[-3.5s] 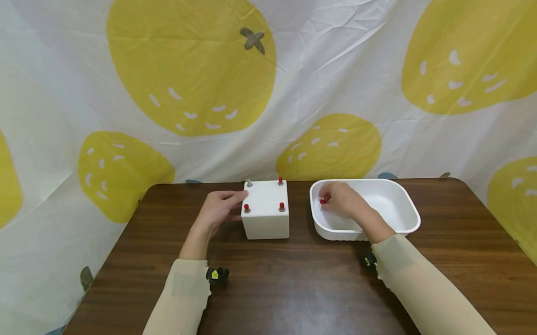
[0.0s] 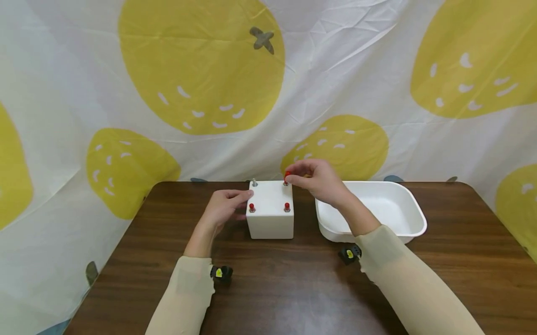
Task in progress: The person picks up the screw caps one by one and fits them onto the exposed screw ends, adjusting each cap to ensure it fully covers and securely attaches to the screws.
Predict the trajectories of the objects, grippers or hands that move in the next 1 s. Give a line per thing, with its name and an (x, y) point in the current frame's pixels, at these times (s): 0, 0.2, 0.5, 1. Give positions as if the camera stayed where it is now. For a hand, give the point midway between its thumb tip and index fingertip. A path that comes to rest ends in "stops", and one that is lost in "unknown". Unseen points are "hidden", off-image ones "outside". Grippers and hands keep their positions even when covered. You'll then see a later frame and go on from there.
small red screw cap: (288, 174) (283, 174) (275, 172) (267, 172)
right hand: (288, 177) (284, 176) (276, 175) (268, 175)

